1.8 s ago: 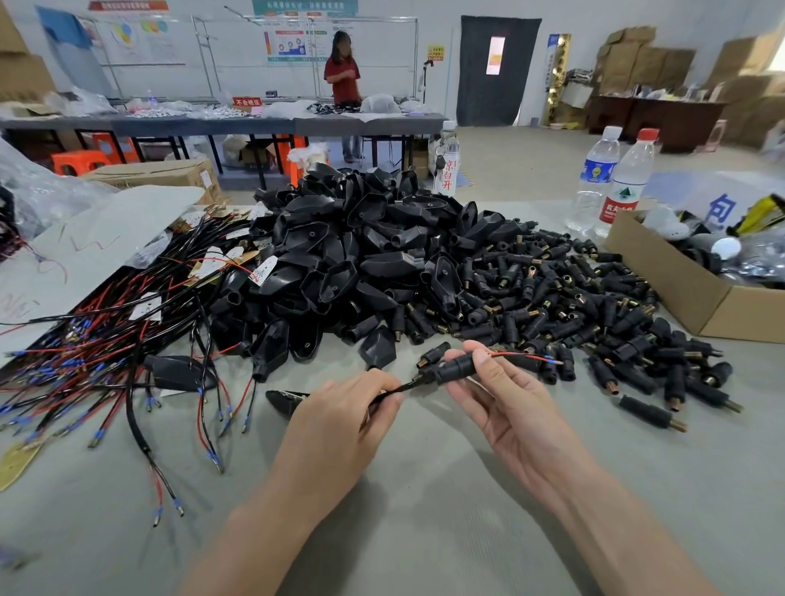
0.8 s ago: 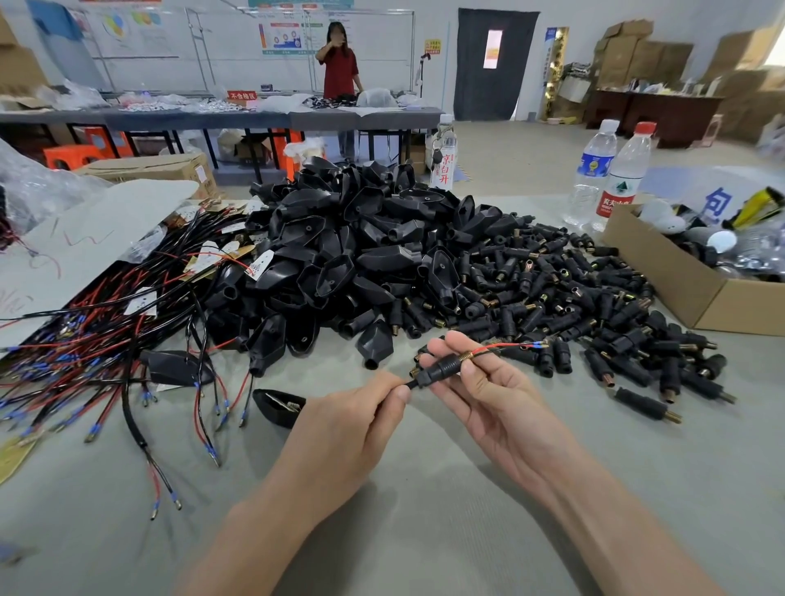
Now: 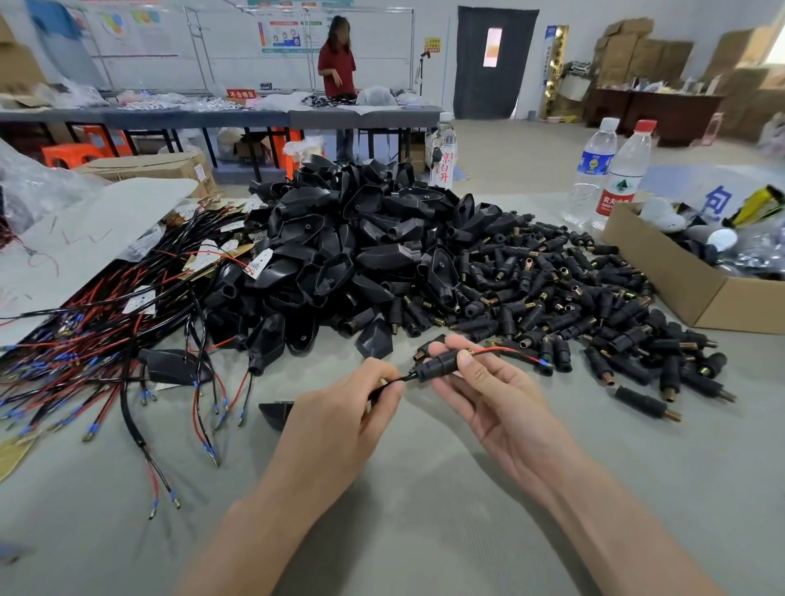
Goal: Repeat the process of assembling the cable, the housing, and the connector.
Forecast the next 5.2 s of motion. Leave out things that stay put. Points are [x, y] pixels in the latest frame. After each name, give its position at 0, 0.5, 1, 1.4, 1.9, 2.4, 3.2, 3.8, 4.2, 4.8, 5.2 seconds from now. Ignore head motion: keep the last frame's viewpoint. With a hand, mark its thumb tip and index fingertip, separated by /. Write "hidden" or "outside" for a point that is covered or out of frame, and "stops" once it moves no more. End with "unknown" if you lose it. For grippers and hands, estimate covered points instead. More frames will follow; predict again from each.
black plastic housing: [280, 413] [282, 417] [279, 416] hidden hidden hidden [369, 404] [390, 404] [386, 404] [386, 386] [382, 382]
black connector with brass thread: [439, 365] [429, 371] [416, 377] [404, 372] [404, 377] [409, 381] [445, 376] [445, 376] [449, 373] [454, 357] [469, 354]
red and black cable with LED board: [399, 380] [476, 354] [477, 355] [474, 349] [481, 351] [486, 354] [529, 352] [537, 352] [538, 353] [534, 344] [539, 351]
left hand: [400, 388]/[398, 390] [402, 388]/[398, 382] [407, 387]/[404, 372] [392, 382]/[388, 371] [396, 386]/[393, 376] [398, 393]/[399, 383] [387, 410]/[380, 393] [396, 411]/[400, 402] [400, 405]/[403, 392] [397, 388]/[396, 348] [390, 384]/[400, 352]
right hand: [459, 356]/[440, 342] [450, 362]/[433, 344] [452, 350]/[417, 351] [503, 325]/[471, 329] [518, 327]/[487, 324] [501, 334]/[472, 335] [482, 350]/[459, 350] [480, 351]/[465, 349] [486, 348]/[470, 345] [478, 345]/[456, 337] [491, 336]/[458, 336]

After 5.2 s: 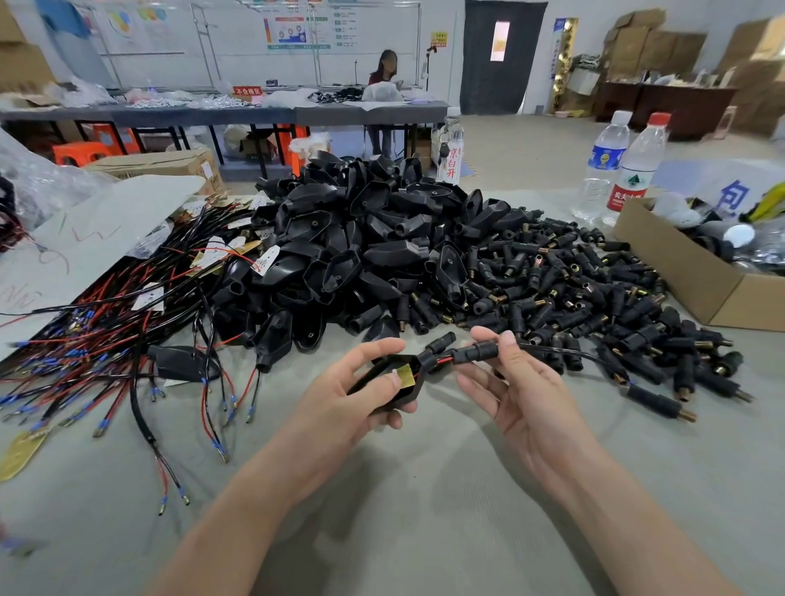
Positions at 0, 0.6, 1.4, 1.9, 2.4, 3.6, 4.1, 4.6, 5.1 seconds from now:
black plastic housing: [390, 380] [394, 387] [388, 399] [390, 401] [384, 400] [381, 396] [389, 397] [381, 384] [381, 386]
black connector with brass thread: [478, 351] [467, 356] [467, 360] [463, 364] [456, 365] [455, 359] [460, 368] [461, 359] [462, 359]
red and black cable with LED board: [551, 349] [550, 344] [551, 344] [550, 348] [547, 352] [549, 348] [568, 364] [557, 357] [553, 357]
left hand: [398, 382]/[408, 349] [394, 385]/[418, 358] [387, 393]/[431, 388] [392, 391]/[422, 383] [389, 389]/[422, 390] [386, 392]/[412, 367] [396, 382]/[408, 369] [395, 375]/[406, 363] [395, 375]/[407, 364]
right hand: [502, 333]/[467, 333] [489, 339]/[463, 327] [493, 339]/[465, 330] [489, 344]/[462, 336] [479, 347]/[454, 339] [486, 342]/[454, 333] [496, 345]/[463, 336] [468, 372]/[463, 335] [472, 366]/[463, 338]

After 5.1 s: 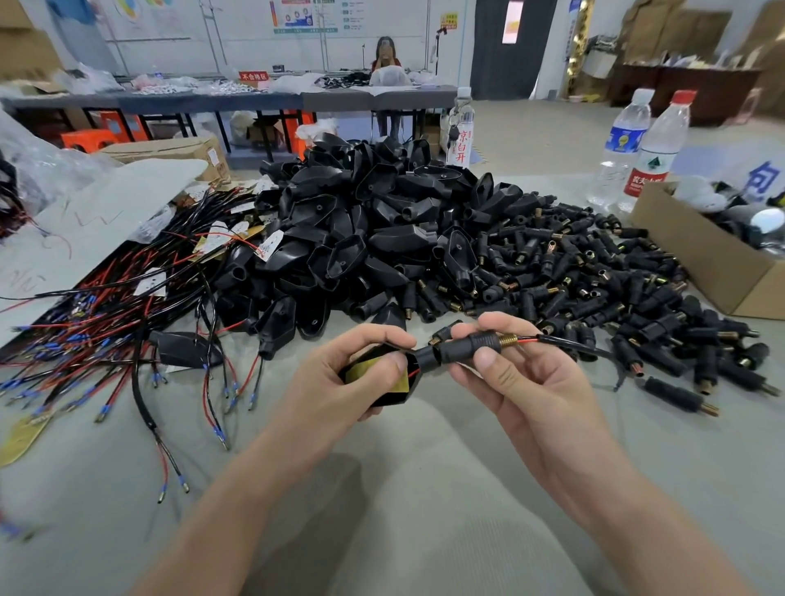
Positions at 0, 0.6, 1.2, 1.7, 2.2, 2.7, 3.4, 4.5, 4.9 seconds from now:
black plastic housing: [385, 374] [393, 380] [394, 377] [395, 379] [412, 369] [409, 362] [360, 338] outside outside
black connector with brass thread: [472, 345] [469, 361] [463, 357] [453, 363] [469, 348] [471, 338] [414, 342] outside outside
red and black cable with LED board: [570, 344] [566, 345] [559, 349] [554, 357] [563, 334] [560, 327] [522, 351] [63, 422] outside
left hand: [401, 363]/[413, 351] [409, 373]/[428, 361] [410, 368]/[428, 356] [406, 372]/[424, 360] [398, 354]/[425, 344] [407, 369]/[425, 334] [331, 317]/[364, 328] outside [238, 355]/[235, 332]
right hand: [482, 353]/[473, 324] [481, 350]/[470, 340] [495, 327]/[454, 338] [470, 342]/[441, 341] [491, 329]/[464, 335] [513, 324]/[501, 321] [484, 337]/[455, 333] [236, 393]/[223, 371] [346, 362]/[325, 343]

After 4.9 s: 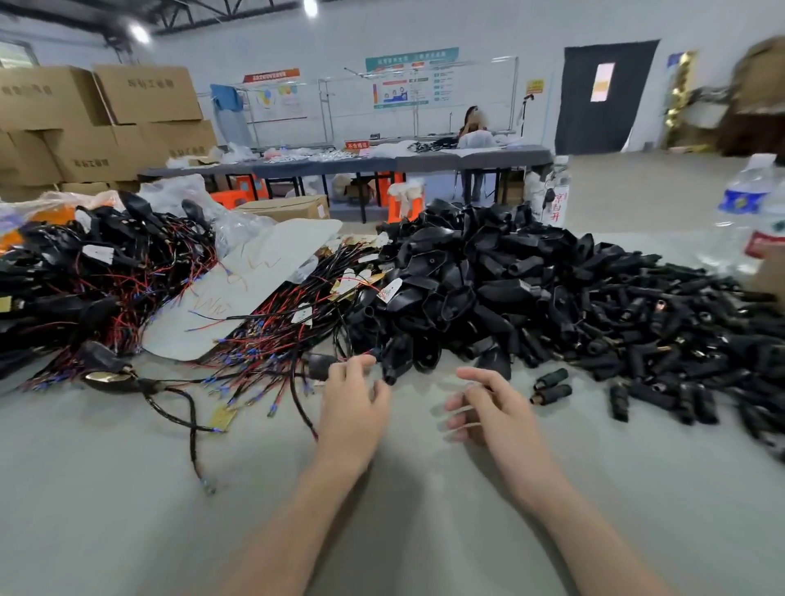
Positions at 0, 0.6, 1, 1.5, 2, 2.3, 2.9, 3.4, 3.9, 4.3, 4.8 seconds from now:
red and black cable with LED board: hidden hidden hidden [375, 327] [389, 384] [403, 394] [385, 398] [407, 395] [400, 398] [399, 397] [401, 403]
black plastic housing: [493, 364] [493, 364] [493, 364] [493, 368] [500, 372] [500, 371] [567, 385] [532, 372] [511, 372] [503, 373] [495, 377]
left hand: [377, 379]/[373, 360] [335, 311]/[331, 299] [330, 282]/[325, 298] [383, 299]/[379, 283] [376, 355]/[390, 349] [377, 372]/[358, 359] [469, 402]/[469, 410] [492, 409]/[513, 396] [486, 388]/[503, 380] [485, 387]/[498, 374] [492, 393]/[501, 387]
right hand: [469, 395]/[453, 376] [486, 368]/[470, 357] [549, 366]/[530, 351] [482, 389]/[475, 364] [490, 383]/[509, 376] [496, 379]/[509, 362] [598, 377]/[568, 378] [561, 388]/[550, 370] [553, 376]/[539, 369] [540, 380]/[521, 375] [531, 385]/[518, 372]

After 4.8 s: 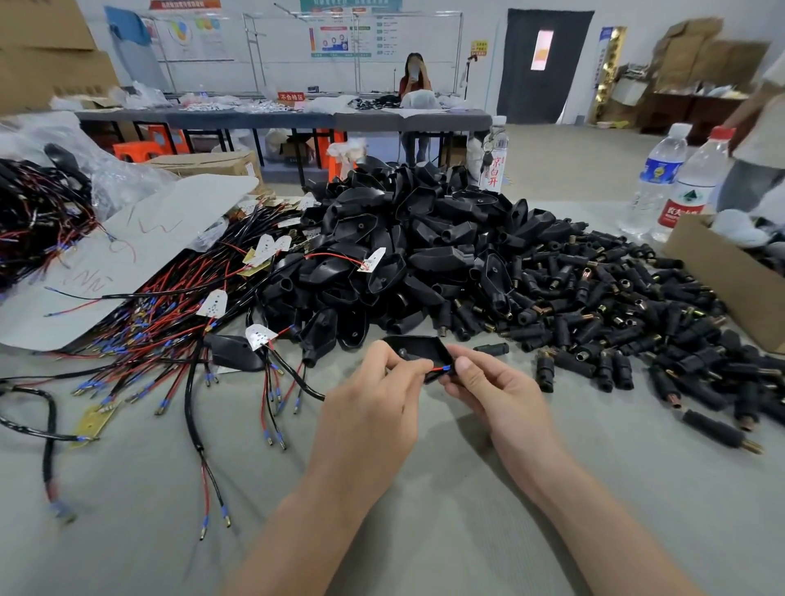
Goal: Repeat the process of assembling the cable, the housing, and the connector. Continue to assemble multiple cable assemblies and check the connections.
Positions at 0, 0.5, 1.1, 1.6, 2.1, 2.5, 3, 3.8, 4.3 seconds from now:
red and black cable with LED board: [310, 391] [310, 394] [321, 395] [329, 387] [447, 361] [457, 365] [464, 384] [484, 384] [465, 387]
black plastic housing: [421, 353] [418, 367] [430, 376] [416, 380] [414, 379] [417, 387] [426, 384] [417, 386] [414, 390]
left hand: [414, 372]/[425, 365] [410, 369]/[425, 361] [426, 370]/[430, 351] [433, 388]/[437, 366] [429, 385]/[433, 366] [419, 377]/[413, 363] [428, 388]/[424, 384] [382, 360]/[386, 338] [356, 380]/[334, 358]
right hand: [456, 360]/[444, 347] [449, 367]/[441, 345] [455, 361]/[445, 357] [471, 352]/[461, 348] [511, 337]/[501, 327] [520, 342]/[510, 332] [543, 374]/[524, 368] [598, 359]/[597, 337] [451, 391]/[450, 367]

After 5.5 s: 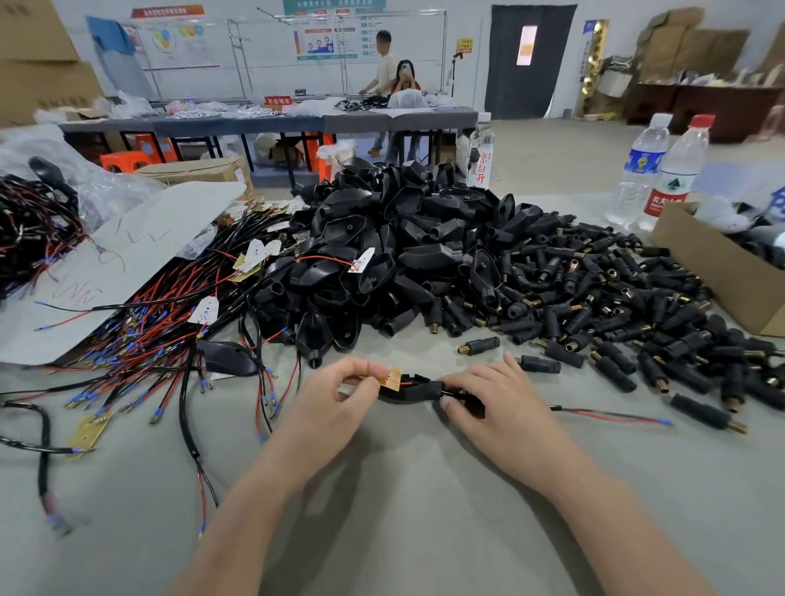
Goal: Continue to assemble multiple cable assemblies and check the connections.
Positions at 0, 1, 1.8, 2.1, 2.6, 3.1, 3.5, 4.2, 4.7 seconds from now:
red and black cable with LED board: [554, 408] [562, 420] [582, 428] [582, 429] [575, 431] [409, 356] [404, 354] [336, 390] [334, 389]
black plastic housing: [408, 390] [409, 389] [408, 387] [413, 387] [414, 387] [328, 367] [283, 378] stops
left hand: [368, 378]/[386, 374] [370, 377]/[376, 353] [365, 374]/[383, 375] [400, 385]/[400, 358] [397, 395]/[412, 374] [316, 376]/[325, 362] [364, 365]/[361, 329] [427, 377]/[434, 379] [421, 375]/[421, 384]
right hand: [441, 394]/[432, 378] [447, 386]/[441, 381] [457, 387]/[442, 378] [457, 387]/[443, 374] [444, 385]/[438, 358] [495, 378]/[492, 372] [493, 361]/[482, 358] [491, 352]/[483, 339] [486, 380]/[485, 374]

